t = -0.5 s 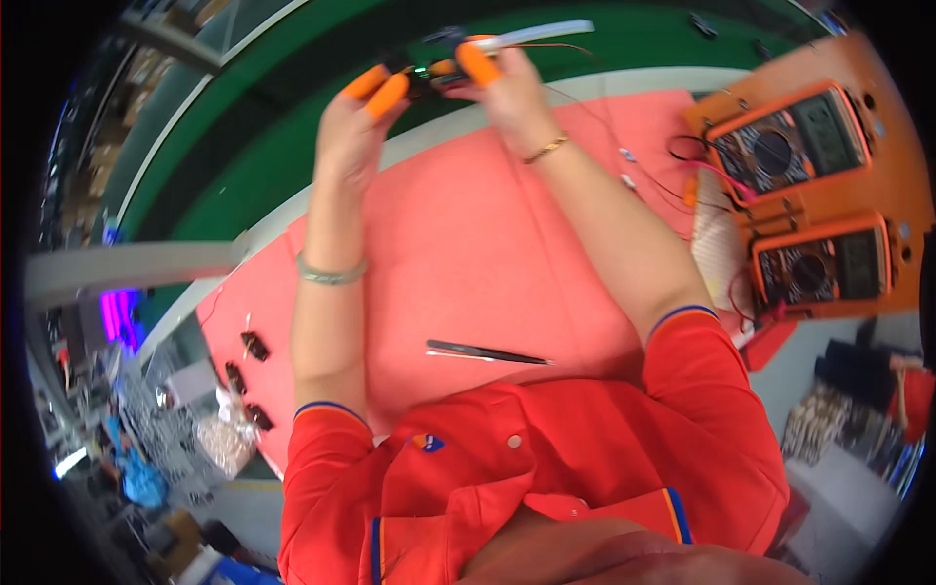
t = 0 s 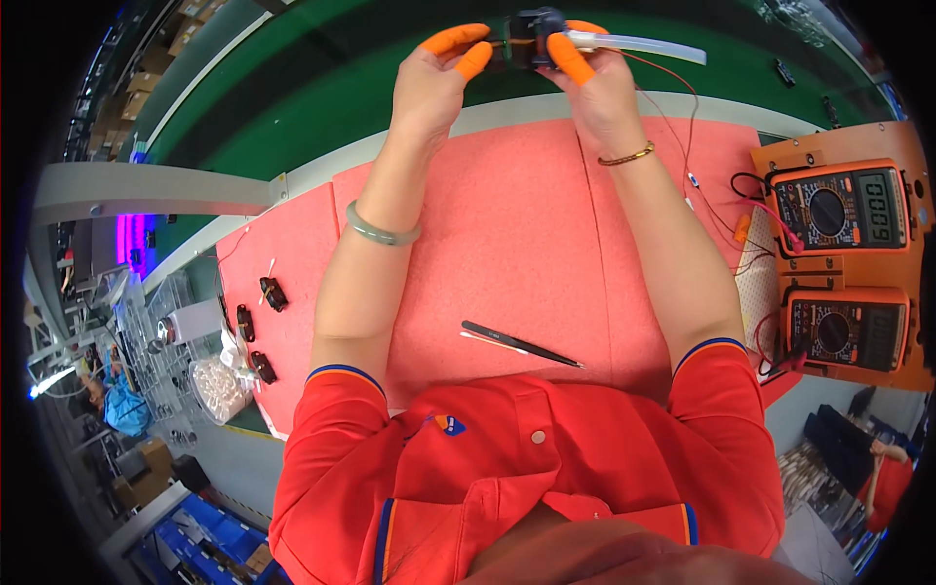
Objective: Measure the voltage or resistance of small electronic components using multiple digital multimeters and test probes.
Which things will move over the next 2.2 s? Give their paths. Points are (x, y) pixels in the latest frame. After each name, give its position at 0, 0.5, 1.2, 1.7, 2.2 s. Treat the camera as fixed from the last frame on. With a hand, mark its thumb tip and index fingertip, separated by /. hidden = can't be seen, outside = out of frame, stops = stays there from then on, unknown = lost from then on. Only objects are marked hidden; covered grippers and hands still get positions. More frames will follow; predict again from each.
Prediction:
black assembly with white tube and red wires: (541, 38) (568, 41) (543, 49) (504, 46) (501, 50)
small black module with green LED: (502, 44) (471, 25) (413, 71) hidden hidden
left hand: (485, 54)/(483, 36) (445, 23)/outside (399, 64)/(384, 47) (487, 60)/(484, 40) (488, 62)/(483, 41)
right hand: (559, 44)/(556, 27) (593, 39)/(576, 25) (558, 46)/(553, 31) (512, 66)/(514, 42) (508, 73)/(512, 44)

